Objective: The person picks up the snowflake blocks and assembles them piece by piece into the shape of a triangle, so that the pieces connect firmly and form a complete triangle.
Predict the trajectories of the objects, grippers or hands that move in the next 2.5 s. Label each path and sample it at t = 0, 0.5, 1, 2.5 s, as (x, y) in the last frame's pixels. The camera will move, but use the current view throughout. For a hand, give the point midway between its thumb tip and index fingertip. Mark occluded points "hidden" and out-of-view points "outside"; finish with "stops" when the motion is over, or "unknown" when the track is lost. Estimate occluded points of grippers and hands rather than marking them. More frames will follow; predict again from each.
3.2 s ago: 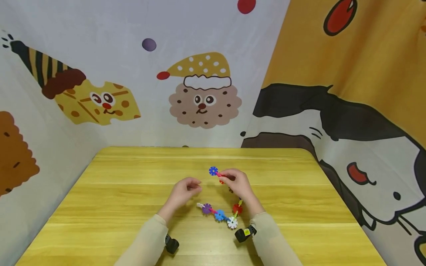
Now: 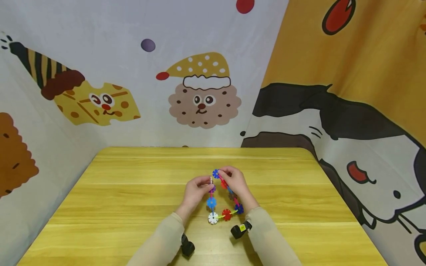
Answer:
right hand: (219, 172) (221, 174) (222, 174) (222, 182)

